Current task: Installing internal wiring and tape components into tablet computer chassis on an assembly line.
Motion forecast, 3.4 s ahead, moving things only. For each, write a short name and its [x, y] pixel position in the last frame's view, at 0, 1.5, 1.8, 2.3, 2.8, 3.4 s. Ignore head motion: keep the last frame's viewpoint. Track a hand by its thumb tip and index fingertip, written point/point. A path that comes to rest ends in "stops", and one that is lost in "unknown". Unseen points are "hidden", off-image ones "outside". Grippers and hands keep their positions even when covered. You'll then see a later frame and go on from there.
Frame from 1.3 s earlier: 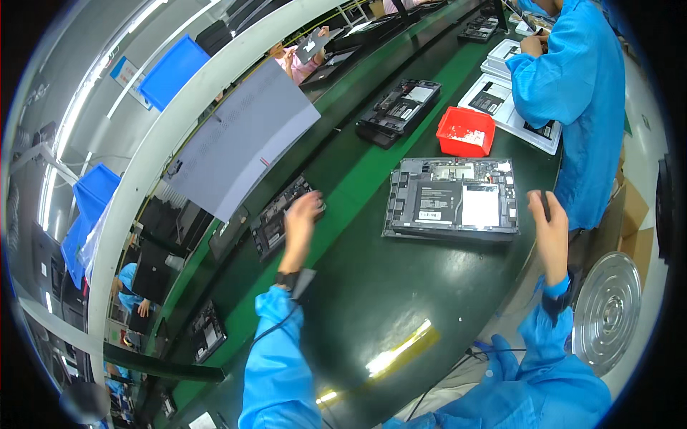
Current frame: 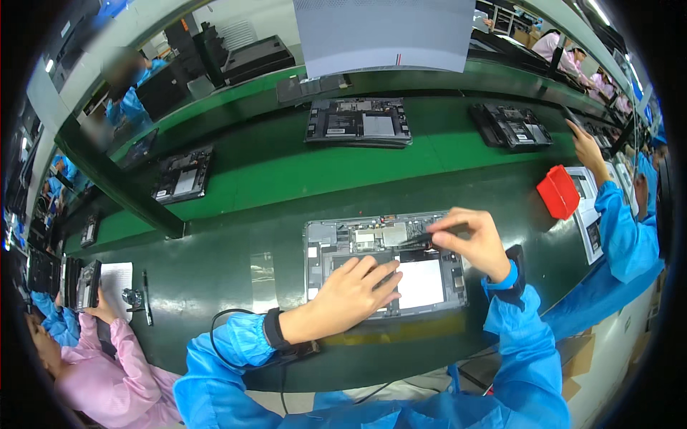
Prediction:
black tweezers: [429, 237] [413, 252] stops
right hand: [432, 238]/[430, 227] [426, 259]/[426, 241] stops

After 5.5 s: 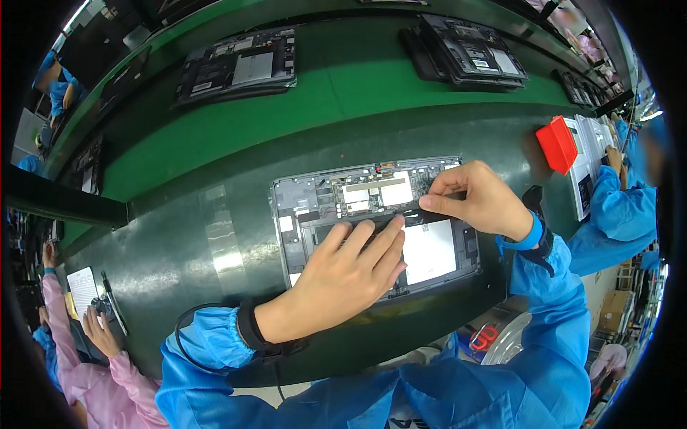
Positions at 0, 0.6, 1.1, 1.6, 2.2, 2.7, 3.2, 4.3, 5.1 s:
black tweezers: [453, 196] [452, 196] [453, 198] [449, 199] [408, 178] [428, 240] [438, 261] hidden hidden
stack of open tablet chassis: [468, 50] [468, 50] [468, 50] [468, 50] [468, 50] [468, 50] [468, 50] [384, 46] [542, 202]
left hand: [390, 266]/[396, 236] [388, 267]/[395, 236] [389, 266]/[395, 234] [385, 266]/[393, 234] [386, 263]/[391, 233] [377, 261]/[395, 231] [406, 289]/[429, 254] [287, 57]/[305, 63] [394, 394]/[430, 355]
right hand: [424, 204]/[433, 206] [420, 202]/[430, 204] [420, 204]/[428, 204] [418, 203]/[426, 204] [400, 201]/[415, 170] [429, 221]/[409, 207] [446, 254]/[446, 232] [448, 56]/[442, 51] [563, 251]/[554, 234]

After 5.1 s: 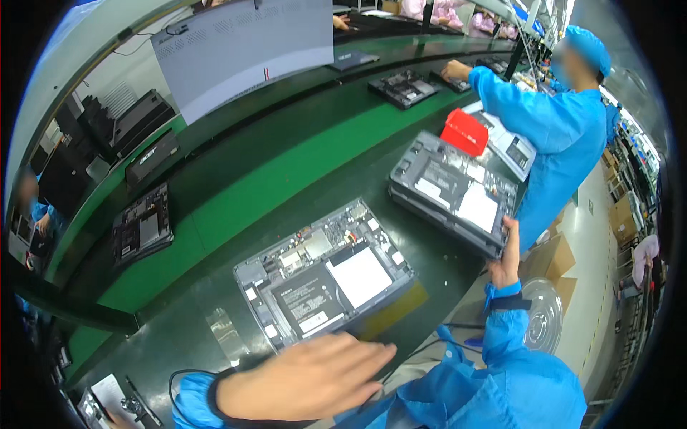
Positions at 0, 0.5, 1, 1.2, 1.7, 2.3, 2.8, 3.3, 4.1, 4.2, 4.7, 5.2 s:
black tweezers: hidden hidden [419, 362] [421, 360] [423, 335] [435, 327] [402, 259] [386, 273] [416, 340] [417, 340] [395, 188] [332, 190]
stack of open tablet chassis: [453, 193] [445, 182] stops
left hand: [368, 390]/[383, 348] [391, 377]/[383, 334] [373, 378]/[379, 363] [380, 378]/[380, 364] [372, 375]/[378, 357] [369, 376]/[373, 358] [340, 333]/[342, 295] [347, 338]/[344, 298] [376, 389]/[366, 370] [375, 388]/[365, 371] [375, 323]/[367, 285] [359, 279]/[358, 245]
right hand: [507, 217]/[495, 209] [501, 245]/[504, 240] [400, 372]/[398, 360] [393, 380]/[393, 364] [407, 342]/[407, 332] [410, 334]/[409, 322] [386, 272]/[385, 257] [374, 285]/[371, 273] [401, 347]/[398, 337] [402, 346]/[400, 337] [392, 189]/[379, 171] [333, 193]/[328, 172]

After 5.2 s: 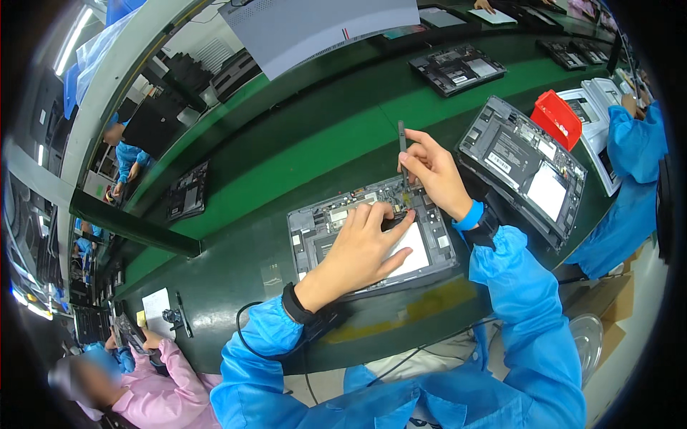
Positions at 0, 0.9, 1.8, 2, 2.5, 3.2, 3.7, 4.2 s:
black tweezers: [403, 153] [411, 158] [422, 156] [431, 151] [432, 135] [449, 133] [409, 201] [435, 240]
open tablet chassis with battery: [370, 238] [370, 238] [302, 138] [287, 141] stops
open tablet chassis with battery: [457, 68] [457, 68] [457, 68] [457, 68] [443, 65] [362, 236] [364, 245] [364, 245]
left hand: [406, 251]/[414, 216] [317, 234]/[283, 198] [247, 151]/[249, 148] [317, 79]/[321, 80] [392, 66]/[397, 68] [285, 244]/[298, 244] [372, 275]/[376, 249] [370, 275]/[370, 252]
right hand: [401, 157]/[402, 134] [410, 162]/[411, 145] [416, 161]/[422, 142] [426, 156]/[433, 141] [430, 141]/[435, 126] [452, 133]/[439, 122] [405, 207]/[413, 190] [446, 248]/[441, 231]

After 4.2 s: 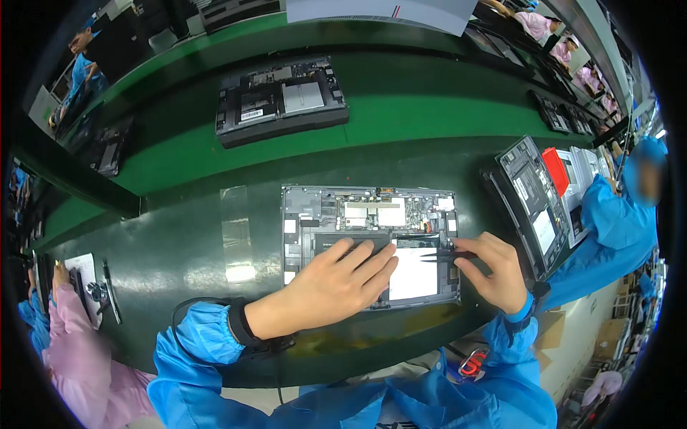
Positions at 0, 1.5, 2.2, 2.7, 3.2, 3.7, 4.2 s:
black tweezers: [449, 256] [406, 232] [406, 230] [406, 232] [436, 226] [449, 225] [445, 223]
right hand: [457, 266]/[459, 249] [418, 240]/[422, 227] [418, 239]/[422, 226] [417, 239]/[421, 227] [431, 233]/[442, 220] [422, 228]/[430, 225] [416, 225]/[424, 226]

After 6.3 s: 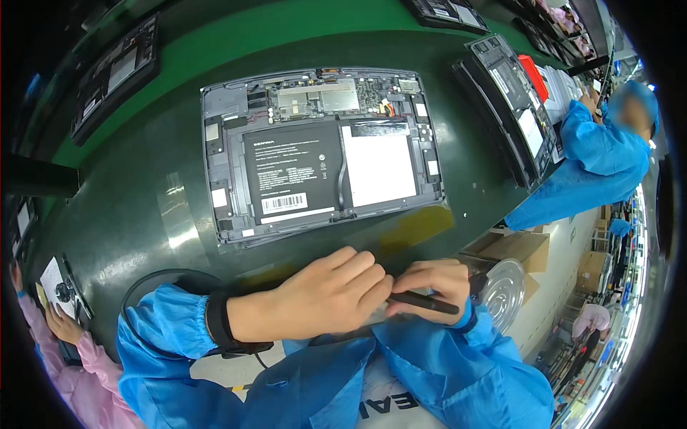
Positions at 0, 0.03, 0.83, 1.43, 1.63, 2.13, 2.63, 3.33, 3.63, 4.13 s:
black tweezers: [423, 301] [422, 298] [449, 259] [430, 173] [413, 178] [483, 220] [427, 255] [428, 47] [410, 53] [392, 65]
left hand: [373, 298]/[380, 278] [373, 298]/[383, 276] [371, 292]/[386, 247] [318, 224]/[344, 184] [318, 221]/[342, 180] [370, 337]/[394, 294] [359, 313]/[379, 264] [386, 160]/[383, 103] [394, 170]/[401, 120] [375, 178]/[394, 141]
right hand: [389, 311]/[400, 289] [383, 307]/[394, 286] [416, 253]/[426, 241] [398, 182]/[407, 160] [384, 187]/[390, 166] [475, 229]/[469, 220] [403, 254]/[408, 242] [422, 56]/[434, 16] [413, 54]/[423, 26] [390, 79]/[396, 44]

